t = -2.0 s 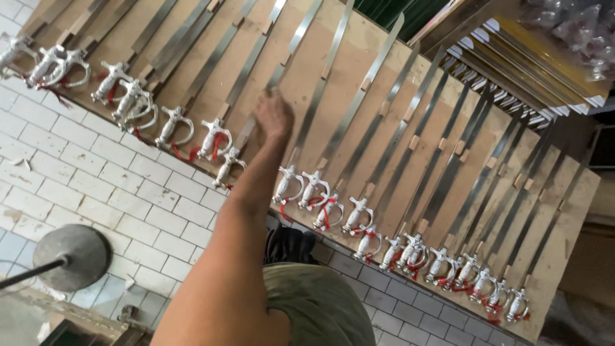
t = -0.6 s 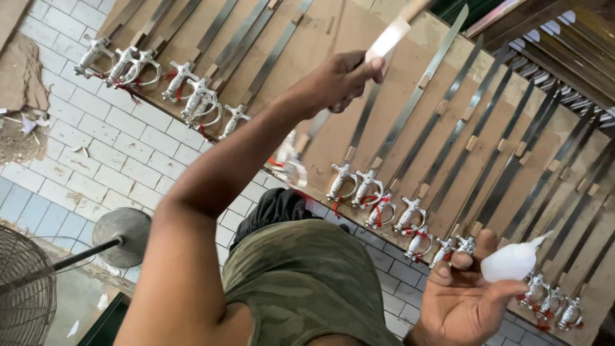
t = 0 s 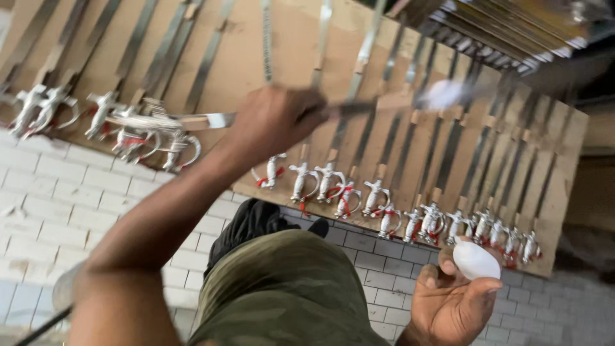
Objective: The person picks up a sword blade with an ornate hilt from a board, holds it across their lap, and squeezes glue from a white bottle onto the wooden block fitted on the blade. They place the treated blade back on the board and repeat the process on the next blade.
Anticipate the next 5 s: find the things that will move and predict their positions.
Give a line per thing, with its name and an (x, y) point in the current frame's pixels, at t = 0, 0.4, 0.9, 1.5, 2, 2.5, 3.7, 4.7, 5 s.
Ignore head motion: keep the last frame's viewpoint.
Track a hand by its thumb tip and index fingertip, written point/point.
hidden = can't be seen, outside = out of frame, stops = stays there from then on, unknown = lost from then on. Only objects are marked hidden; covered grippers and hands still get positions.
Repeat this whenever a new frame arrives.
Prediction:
white glue bottle: (475, 260) (512, 314) (493, 311) (492, 323) (506, 336) (457, 314) (468, 320) (399, 311) (475, 285)
sword with ornate silver hilt: (351, 108) (339, 214) (323, 227) (326, 232) (308, 227) (298, 230) (290, 231) (306, 219) (310, 219)
left hand: (330, 113)/(317, 115) (320, 221)/(332, 199) (320, 237)/(332, 224) (316, 244)/(330, 229) (322, 253)/(318, 205) (326, 257)/(303, 218) (323, 254)/(290, 223) (336, 245)/(297, 200) (326, 242)/(308, 193)
right hand: (498, 290)/(475, 260) (523, 340)/(548, 316) (497, 328)/(523, 306) (490, 327)/(523, 316) outside/(549, 335) (452, 330)/(489, 313) (472, 323)/(507, 305) (413, 312)/(417, 284) (464, 294)/(499, 284)

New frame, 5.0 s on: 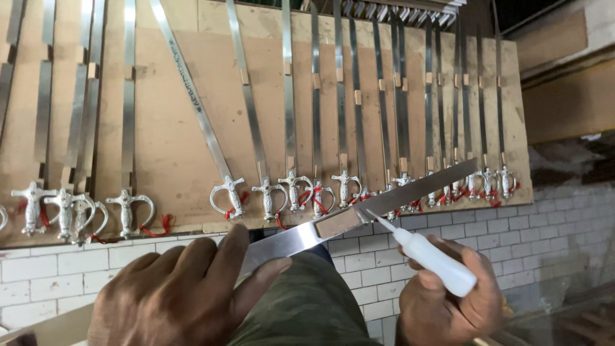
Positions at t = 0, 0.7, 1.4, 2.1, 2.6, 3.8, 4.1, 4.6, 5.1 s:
white glue bottle: (433, 260) (418, 220) (538, 231) (556, 246) (573, 271) (610, 274) (607, 276) outside outside
sword with ornate silver hilt: (240, 261) (265, 154) (353, 159) (470, 179) (546, 185) (548, 145) (551, 151) (592, 151) (569, 135)
left hand: (270, 275)/(238, 230) (273, 168)/(262, 158) (384, 217)/(375, 199) (456, 298)/(444, 268) (478, 326)/(487, 286) (506, 316)/(507, 306) (504, 312)/(505, 300) (511, 325)/(508, 311) (490, 309)/(488, 298)
right hand: (424, 274)/(455, 252) (436, 232)/(417, 206) (563, 244)/(524, 220) (591, 260)/(557, 220) (607, 293)/(584, 236) outside outside outside outside

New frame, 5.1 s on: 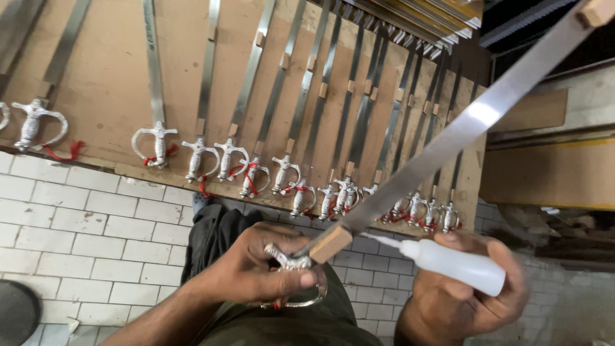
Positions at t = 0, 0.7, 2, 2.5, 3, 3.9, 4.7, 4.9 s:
white glue bottle: (453, 264) (398, 234) (239, 145) (166, 148) (166, 149) (167, 156) (175, 141) (173, 160)
sword with ornate silver hilt: (456, 135) (212, 55) (184, 35) stops
sword with ornate silver hilt: (152, 48) (152, 48) outside outside outside (4, 101) (0, 123) outside
left hand: (310, 277)/(319, 270) (224, 124)/(225, 126) outside outside outside outside outside outside
right hand: (459, 288)/(494, 248) (410, 237)/(422, 223) (236, 162)/(261, 141) (131, 150)/(225, 135) (131, 149)/(223, 144) (130, 157)/(229, 148) (150, 145)/(218, 130) (147, 166)/(212, 151)

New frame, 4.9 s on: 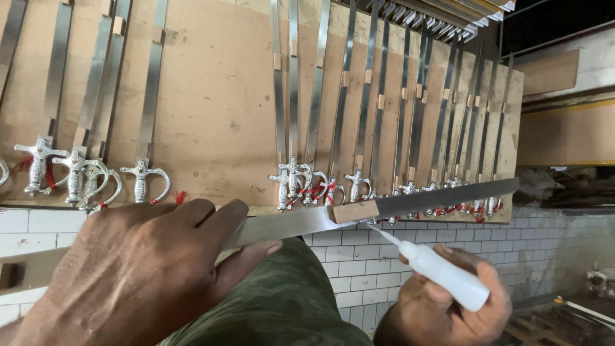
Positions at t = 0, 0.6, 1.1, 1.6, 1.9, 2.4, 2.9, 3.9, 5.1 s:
white glue bottle: (444, 274) (344, 274) (411, 255) (387, 219) (416, 230) (436, 235) (432, 261) (455, 257) (440, 315)
sword with ornate silver hilt: (231, 235) (244, 235) (217, 181) (177, 83) (270, 114) (300, 103) (430, 190) (453, 167) (492, 171)
left hand: (253, 257)/(221, 232) (270, 242)/(237, 203) (236, 191)/(213, 185) (197, 37)/(198, 50) (272, 182)/(283, 157) (271, 227)/(282, 196) (285, 301)/(312, 262) (300, 293)/(321, 285) (298, 309)/(306, 306)
right hand: (434, 285)/(475, 263) (344, 295)/(352, 267) (403, 271)/(436, 253) (398, 235)/(392, 209) (430, 241)/(414, 219) (450, 254)/(441, 225) (442, 290)/(460, 230) (469, 288)/(497, 232) (467, 311)/(498, 292)

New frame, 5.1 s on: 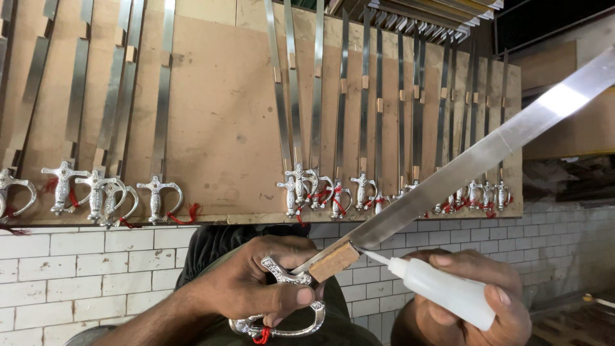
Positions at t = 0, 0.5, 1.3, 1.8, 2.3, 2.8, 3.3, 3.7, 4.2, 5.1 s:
white glue bottle: (443, 291) (454, 245) (443, 236) (432, 232) (444, 255) (443, 258) (490, 262) (454, 269) (440, 265) (358, 258)
sword with ornate silver hilt: (485, 156) (336, 82) (248, 96) stops
sword with ornate silver hilt: (163, 96) (163, 96) (163, 96) (169, 92) (214, 215) (238, 230) (241, 241) (250, 233) (253, 244) (260, 228)
left hand: (310, 297)/(317, 295) (280, 208)/(281, 209) (169, 123)/(144, 109) (171, 112)/(169, 120) (205, 238)/(197, 215) (215, 297)/(212, 227) (222, 265)/(221, 222) (236, 261)/(220, 240) (243, 272)/(232, 243) (254, 242)/(234, 202)
right hand: (469, 285)/(496, 264) (462, 266)/(484, 238) (443, 239)/(463, 225) (442, 243)/(453, 222) (450, 269)/(488, 235) (447, 267)/(491, 250) (492, 270)/(545, 249) (448, 270)/(477, 282) (437, 271)/(489, 256) (359, 280)/(372, 250)

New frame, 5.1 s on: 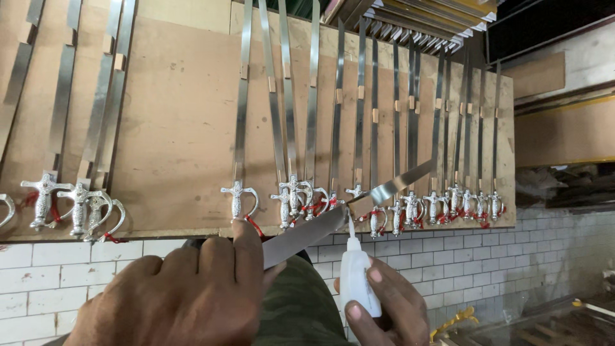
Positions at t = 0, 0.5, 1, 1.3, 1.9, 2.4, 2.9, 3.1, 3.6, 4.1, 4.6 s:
white glue bottle: (357, 284) (400, 291) (437, 256) (447, 260) (432, 242) (439, 247) (419, 275) (403, 284) (468, 266) (445, 316) (442, 295)
sword with ornate silver hilt: (255, 258) (241, 251) (233, 251) (234, 238) (231, 131) (344, 137) (376, 218) (385, 213) (414, 208) (463, 217) (426, 151)
left hand: (248, 271)/(227, 227) (234, 268)/(212, 227) (218, 275)/(204, 230) (220, 257)/(203, 226) (251, 137)/(247, 115) (272, 299)/(290, 265) (285, 330)/(307, 280) (292, 323)/(312, 280) (296, 330)/(320, 281) (304, 342)/(327, 297) (311, 305)/(339, 261)
right hand: (358, 308)/(372, 277) (417, 299)/(414, 263) (435, 273)/(473, 252) (449, 274)/(482, 251) (444, 258)/(453, 233) (454, 268)/(462, 238) (430, 299)/(461, 238) (413, 302)/(451, 249) (472, 295)/(518, 242) (446, 312)/(499, 291) (451, 312)/(485, 272)

